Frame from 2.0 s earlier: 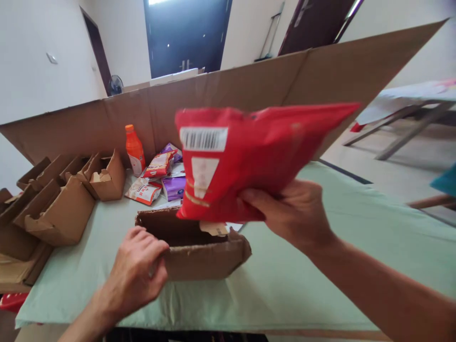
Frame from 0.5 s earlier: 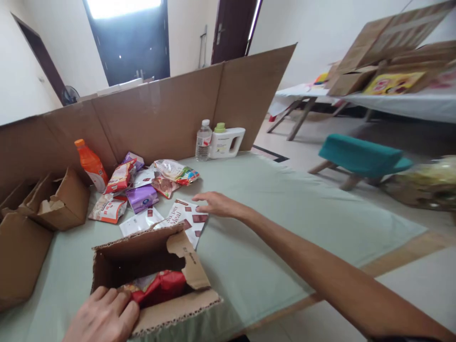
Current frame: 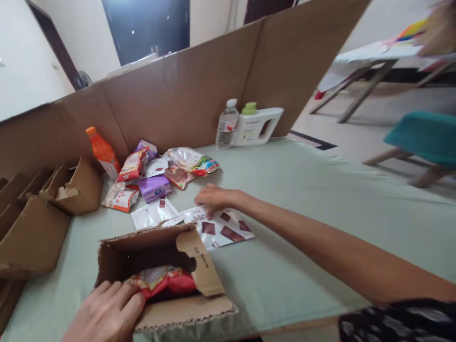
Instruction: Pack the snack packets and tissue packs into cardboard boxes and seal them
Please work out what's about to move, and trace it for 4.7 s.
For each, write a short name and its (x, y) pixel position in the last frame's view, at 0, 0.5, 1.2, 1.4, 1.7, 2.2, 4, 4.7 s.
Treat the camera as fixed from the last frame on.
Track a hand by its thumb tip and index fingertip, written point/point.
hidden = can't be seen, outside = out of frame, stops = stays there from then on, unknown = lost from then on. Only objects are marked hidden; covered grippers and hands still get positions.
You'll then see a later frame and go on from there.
cardboard box with printed flap: (164, 275) (170, 283) (167, 280) (165, 277) (166, 280) (160, 278) (164, 280) (164, 292)
white packet with brown squares: (217, 226) (199, 243) (162, 277) stops
white packet with brown squares: (154, 214) (154, 214) (154, 214) (151, 221) (155, 217) (182, 222) hidden (174, 256)
white packet with brown squares: (157, 167) (157, 167) (157, 167) (157, 167) (157, 167) (157, 167) (154, 288) (145, 254)

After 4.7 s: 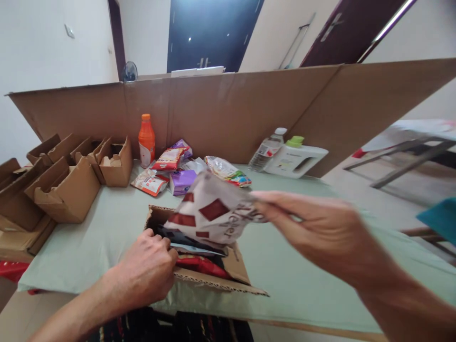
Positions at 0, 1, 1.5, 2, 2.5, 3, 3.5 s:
cardboard box with printed flap: (199, 255) (223, 263) (203, 257) (211, 240) (199, 243) (199, 234) (202, 233)
white packet with brown squares: (212, 211) (242, 212) (209, 225) (176, 234) (193, 232) hidden hidden
left hand: (170, 272)/(168, 269) (216, 219)/(219, 214) (183, 252)/(177, 257) (174, 253)/(181, 249) (153, 262)/(152, 237) (153, 245)/(168, 237) (152, 255)/(162, 232)
right hand: (245, 204)/(228, 205) (254, 219)/(246, 226) (230, 227)/(217, 232) (194, 238)/(190, 243) (244, 241)/(225, 234) (236, 286)/(217, 249) (229, 280)/(206, 249)

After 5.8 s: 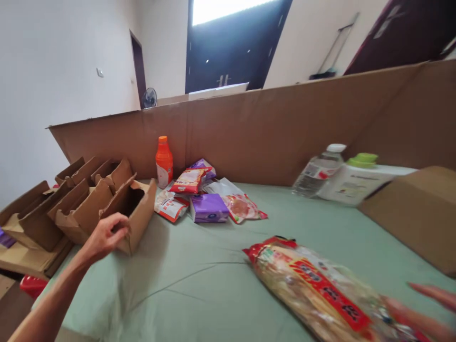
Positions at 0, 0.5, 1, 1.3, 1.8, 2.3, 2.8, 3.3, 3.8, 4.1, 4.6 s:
clear and red snack bag: hidden (331, 295) (331, 295) (336, 298) (299, 273) (258, 246) (202, 298) (223, 294) (223, 294) (223, 294) (228, 275)
plain cardboard box with tape: (132, 214) (220, 321) (226, 300) (237, 303) (228, 301) (223, 324) (216, 310) (237, 296) (245, 291) (248, 299) (266, 291)
left hand: (129, 225)/(130, 229) (158, 340)/outside (156, 320)/(164, 338) (155, 311)/(177, 329) (144, 313)/(162, 306) (141, 308)/(156, 313) (146, 306)/(168, 300) (166, 315)/(180, 305) (172, 313)/(178, 280) (171, 322)/(185, 316) (181, 288)/(180, 261)

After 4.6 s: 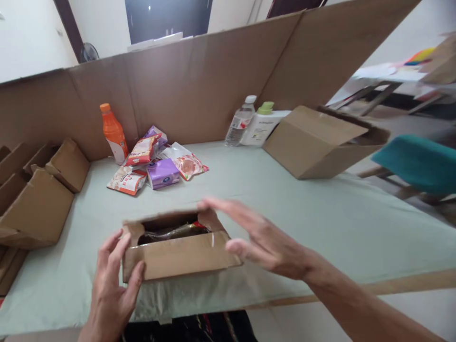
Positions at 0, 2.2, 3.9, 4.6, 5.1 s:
plain cardboard box with tape: (178, 245) hidden (306, 186) stops
brown cardboard box with tape: (34, 211) (31, 216) (172, 237) (171, 243) (175, 249)
red and white snack bag: (142, 150) (142, 150) (167, 238) (164, 250) (164, 250)
left hand: (135, 261)/(130, 238) (19, 220)/(10, 212) (117, 270)/(122, 277) (139, 258)/(141, 267) unknown
right hand: (228, 253)/(204, 207) (202, 251)/(194, 235) (189, 223)/(192, 238) (152, 172)/(149, 177) (147, 156)/(147, 158)

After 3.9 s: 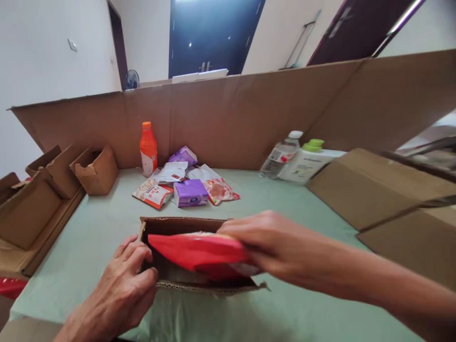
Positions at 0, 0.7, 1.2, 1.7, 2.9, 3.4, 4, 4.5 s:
brown cardboard box with tape: (196, 256) (186, 255) (192, 260) (199, 265) (195, 258) (189, 252) (190, 255) (262, 253)
red and white snack bag: (203, 255) (197, 268) (197, 268) (197, 268) (197, 268) (197, 268) hidden hidden
white packet with brown squares: (172, 172) (172, 172) (169, 169) (247, 208) (181, 250) (181, 250) hidden hidden
left hand: (150, 273)/(154, 283) (169, 268)/(170, 279) unknown
right hand: (231, 246)/(233, 262) (191, 186)/(185, 190) (178, 169)/(178, 171) (249, 232)/(234, 236) (216, 201)/(209, 202) (246, 306)/(221, 245) (215, 301)/(194, 246) (305, 292)/(288, 247)

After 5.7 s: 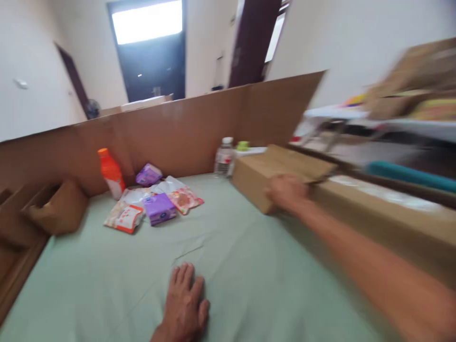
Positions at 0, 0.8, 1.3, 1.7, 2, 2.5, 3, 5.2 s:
small open cardboard box: (57, 208) (55, 210) (130, 295) (145, 297) (150, 301) (150, 301) (152, 308) hidden
purple tissue pack: (160, 208) (160, 208) (160, 208) (157, 210) (171, 193) (104, 269) (150, 260) (133, 296)
purple tissue pack: (149, 175) (149, 175) (149, 175) (149, 175) (149, 175) (149, 175) (149, 175) (144, 184)
left hand: (210, 305)/(206, 282) (61, 207)/(56, 208) (71, 341)/outside (88, 338)/outside outside/(78, 312) outside/(99, 255) outside/(102, 297) unknown

